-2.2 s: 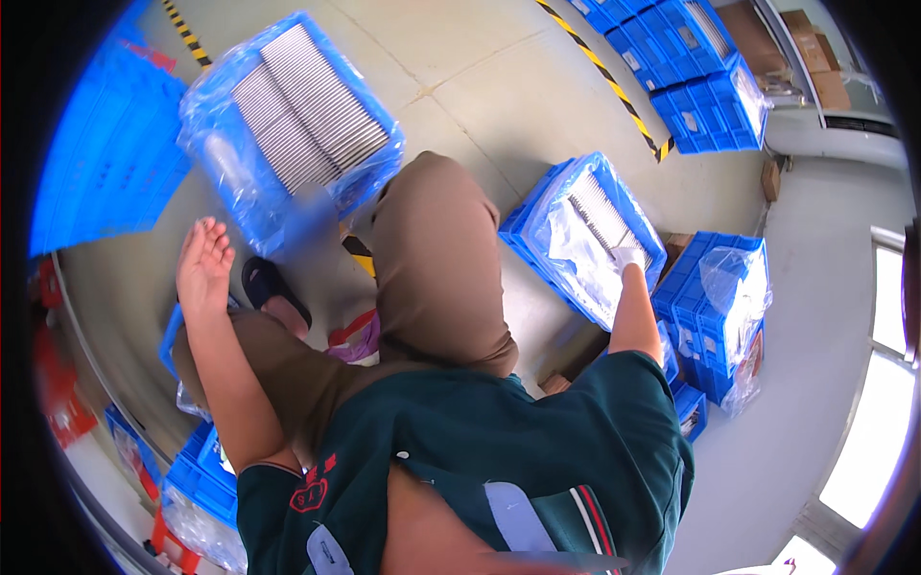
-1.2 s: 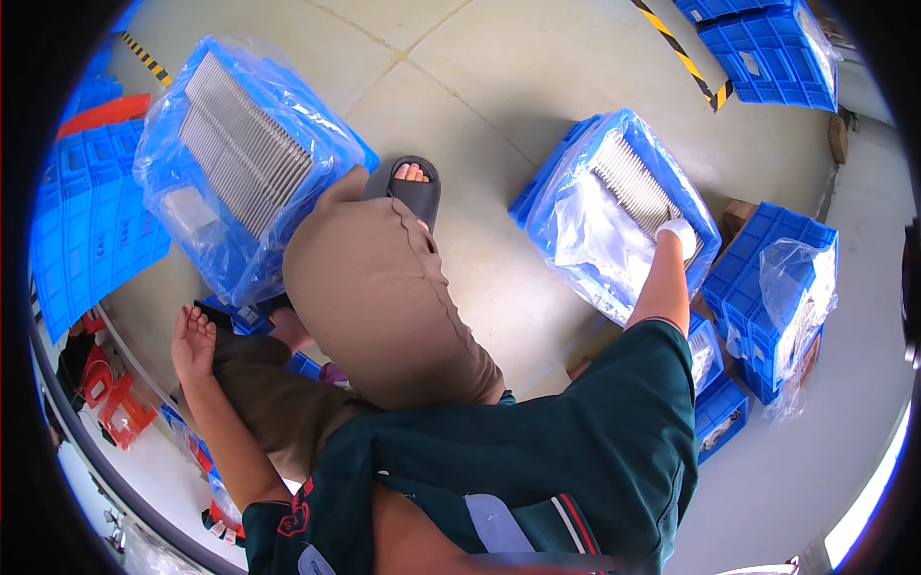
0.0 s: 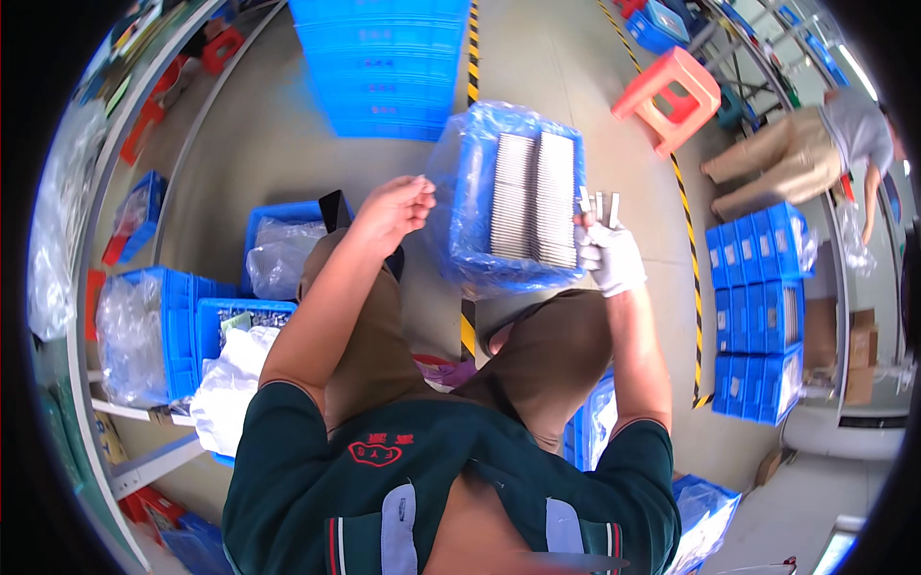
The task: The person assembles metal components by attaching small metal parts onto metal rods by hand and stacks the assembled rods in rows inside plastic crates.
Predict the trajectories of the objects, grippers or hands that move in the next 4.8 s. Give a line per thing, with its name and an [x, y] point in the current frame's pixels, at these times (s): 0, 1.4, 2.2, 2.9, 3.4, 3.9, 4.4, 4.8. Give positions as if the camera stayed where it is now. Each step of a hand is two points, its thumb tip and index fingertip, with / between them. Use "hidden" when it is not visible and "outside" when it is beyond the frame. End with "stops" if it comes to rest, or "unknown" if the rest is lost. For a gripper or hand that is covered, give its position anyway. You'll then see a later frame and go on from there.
bunch of metal rods: [599, 210] [470, 184] [470, 189] [474, 195] [467, 207] stops
left hand: [420, 177]/[428, 189] [434, 187]/[439, 192] [429, 185]/[434, 189] [436, 193]/[441, 195] [443, 201]/[448, 202] [441, 207]/[447, 203] [438, 216]/[445, 210] [435, 206]/[442, 200]
right hand: [589, 219]/[579, 221] [466, 193]/[470, 186] [463, 202]/[468, 199] [468, 199]/[467, 198] [459, 210]/[455, 214] [457, 215]/[455, 218] stops

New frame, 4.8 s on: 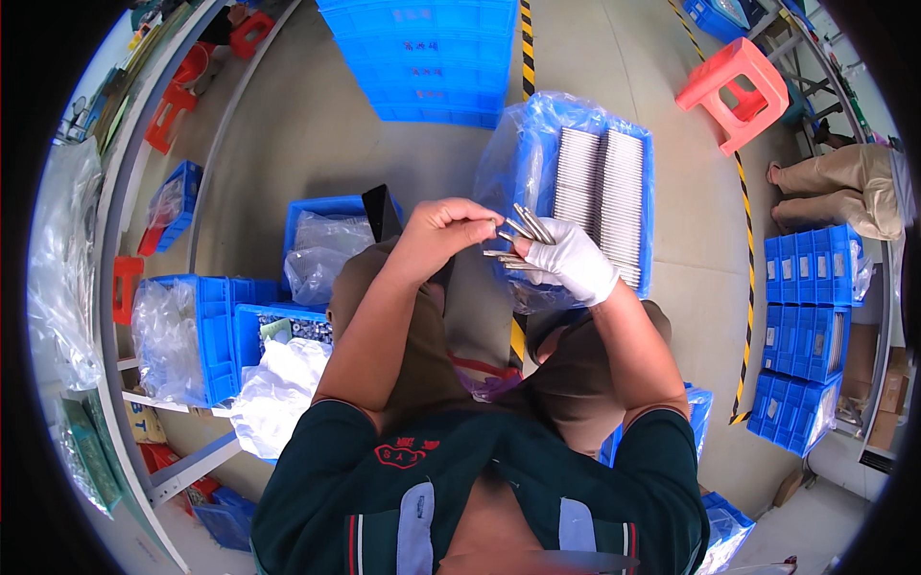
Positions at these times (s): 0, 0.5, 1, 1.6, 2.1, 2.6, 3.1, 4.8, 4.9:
bunch of metal rods: [522, 237] [514, 245] [513, 253] [510, 260] [504, 266] [496, 272] [504, 245] [516, 226] [535, 218]
left hand: [489, 229]/[497, 221] [494, 236]/[499, 227] [489, 226]/[498, 228] [484, 241]/[492, 235] [486, 245]/[493, 237] [485, 246]/[494, 239] [473, 198]/[482, 198] [492, 178]/[494, 184] [477, 179]/[487, 191]
right hand: [515, 243]/[512, 249] [508, 251]/[508, 254] [515, 247]/[504, 270] [509, 254]/[499, 273] [501, 255]/[499, 281] [491, 261]/[498, 286] [520, 244]/[510, 268] [510, 244]/[503, 254] [530, 226]/[519, 245]

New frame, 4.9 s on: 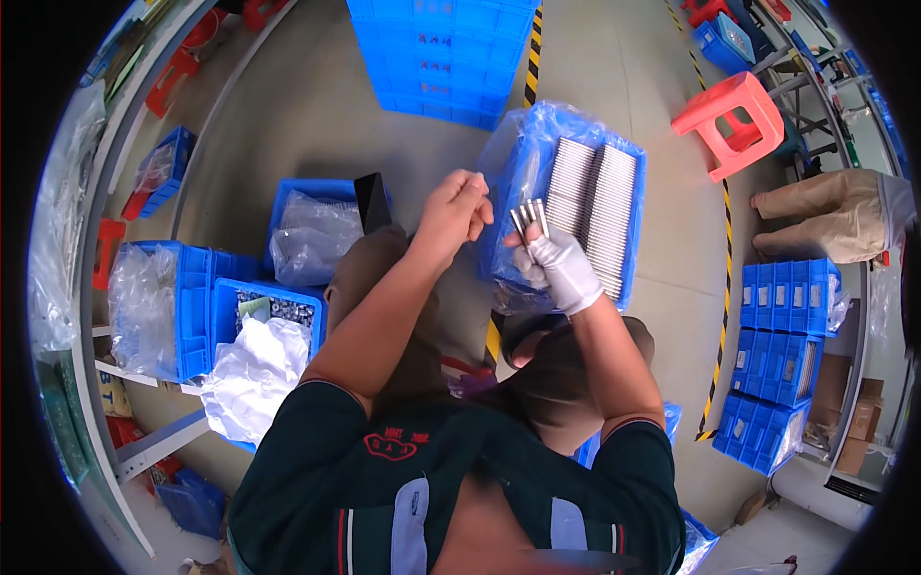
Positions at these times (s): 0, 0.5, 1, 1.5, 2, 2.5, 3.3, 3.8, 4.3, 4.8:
bunch of metal rods: [531, 221] [550, 217] [542, 221] [539, 221] [531, 230] [525, 233] [526, 231] [525, 236] [521, 236] [516, 242]
left hand: [479, 176]/[486, 190] [498, 197]/[507, 211] [502, 214]/[507, 217] [494, 211]/[494, 219] [502, 229]/[505, 228] [500, 226]/[502, 226] [493, 211]/[498, 212] [503, 220]/[509, 223] [493, 212]/[497, 212] [502, 232]/[508, 233]
right hand: [526, 229]/[512, 245] [539, 224]/[537, 233] [534, 226]/[537, 225] [529, 228]/[533, 228] [520, 237]/[524, 234] [516, 241]/[525, 244] [519, 236]/[524, 240] [517, 235]/[521, 244] [515, 241]/[521, 250] [508, 245]/[519, 250]

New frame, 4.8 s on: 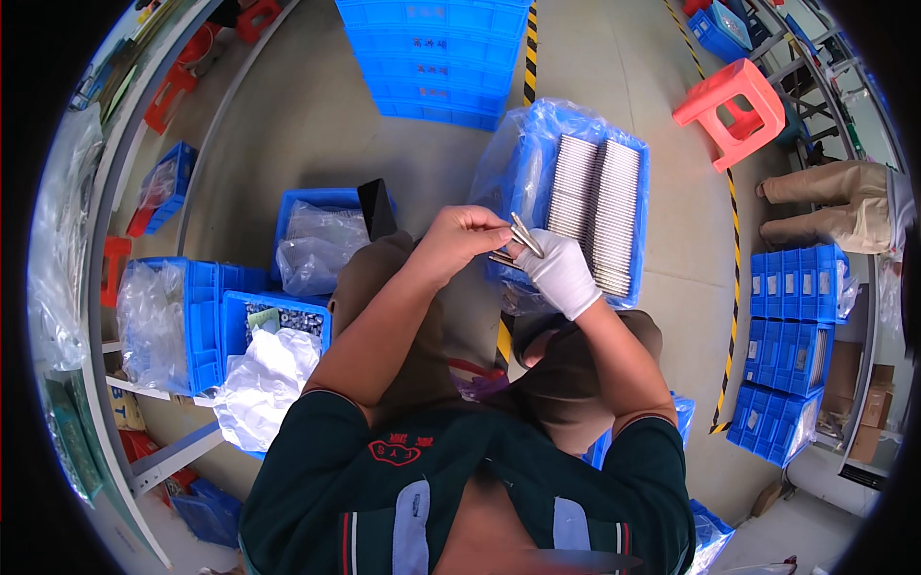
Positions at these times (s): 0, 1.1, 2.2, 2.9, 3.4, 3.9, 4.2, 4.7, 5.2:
bunch of metal rods: [520, 243] [509, 264] [504, 271] [523, 234] [571, 178] [578, 188] [577, 182] stops
left hand: [504, 233]/[511, 234] [495, 232]/[502, 233] [495, 242]/[504, 239] [486, 200]/[498, 205] [498, 220]/[508, 229] stops
right hand: [512, 246]/[522, 250] [516, 251]/[501, 290] [497, 263]/[503, 289] [511, 250]/[520, 252] [557, 184]/[567, 177] [580, 204]/[578, 189] [583, 186]/[579, 185] stops

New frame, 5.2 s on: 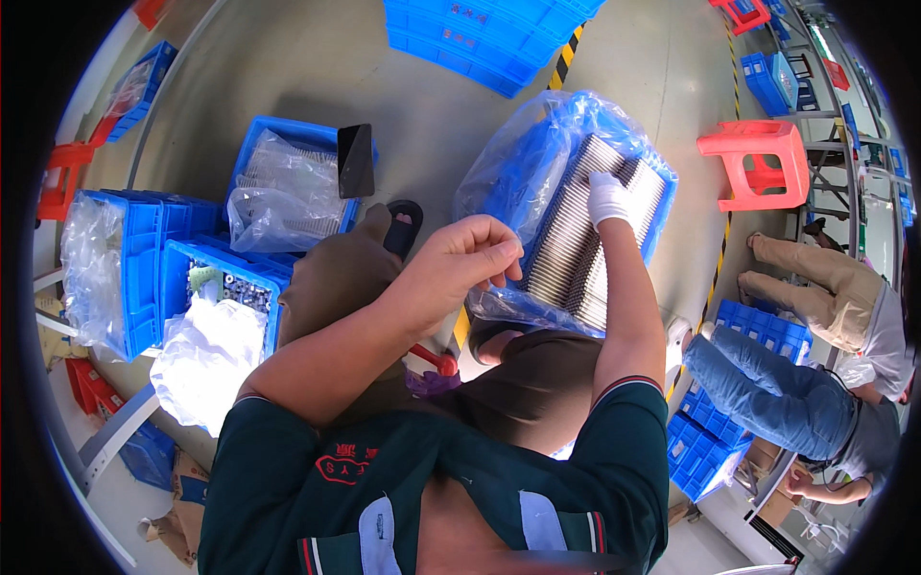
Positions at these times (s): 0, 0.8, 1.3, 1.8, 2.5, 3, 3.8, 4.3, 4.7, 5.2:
bunch of metal rods: hidden hidden hidden hidden [561, 481] [559, 480] [638, 436] [531, 309] [532, 237] [563, 228]
left hand: [514, 246]/[518, 253] [513, 248]/[519, 259] [526, 244]/[528, 254] [512, 205]/[512, 211] [434, 145]/[431, 154] [430, 157]/[429, 166] [478, 198]/[478, 207] [586, 306]/[585, 306] [486, 161]/[494, 177] [507, 208]/[515, 221]
right hand: [599, 185]/[594, 183] [564, 188]/[566, 182] [659, 308]/[667, 294] [533, 494]/[535, 493] [555, 480]/[551, 484] [552, 480]/[550, 483] [624, 429]/[626, 430] [503, 324]/[505, 307] [528, 241]/[521, 246] [545, 232]/[543, 234]

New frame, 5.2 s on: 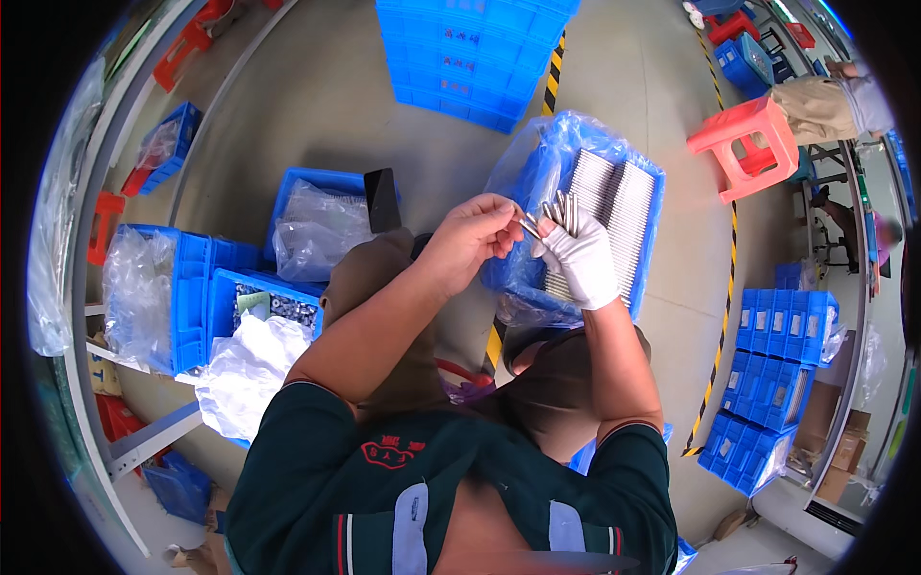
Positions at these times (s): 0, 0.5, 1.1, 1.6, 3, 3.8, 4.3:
bunch of metal rods: [555, 216] [556, 222] [553, 225] [551, 226] [531, 240] [527, 241] [528, 257]
left hand: [508, 206]/[516, 216] [518, 220]/[523, 224] [519, 218]/[524, 222] [511, 219]/[518, 215] [511, 233]/[516, 230] [515, 236]/[518, 233] [513, 226]/[516, 229]
right hand: [541, 222]/[541, 224] [551, 226]/[561, 218] [542, 233]/[544, 225] [539, 234]/[539, 224] [521, 246]/[540, 239] [519, 245]/[536, 236] [528, 251]/[515, 256]

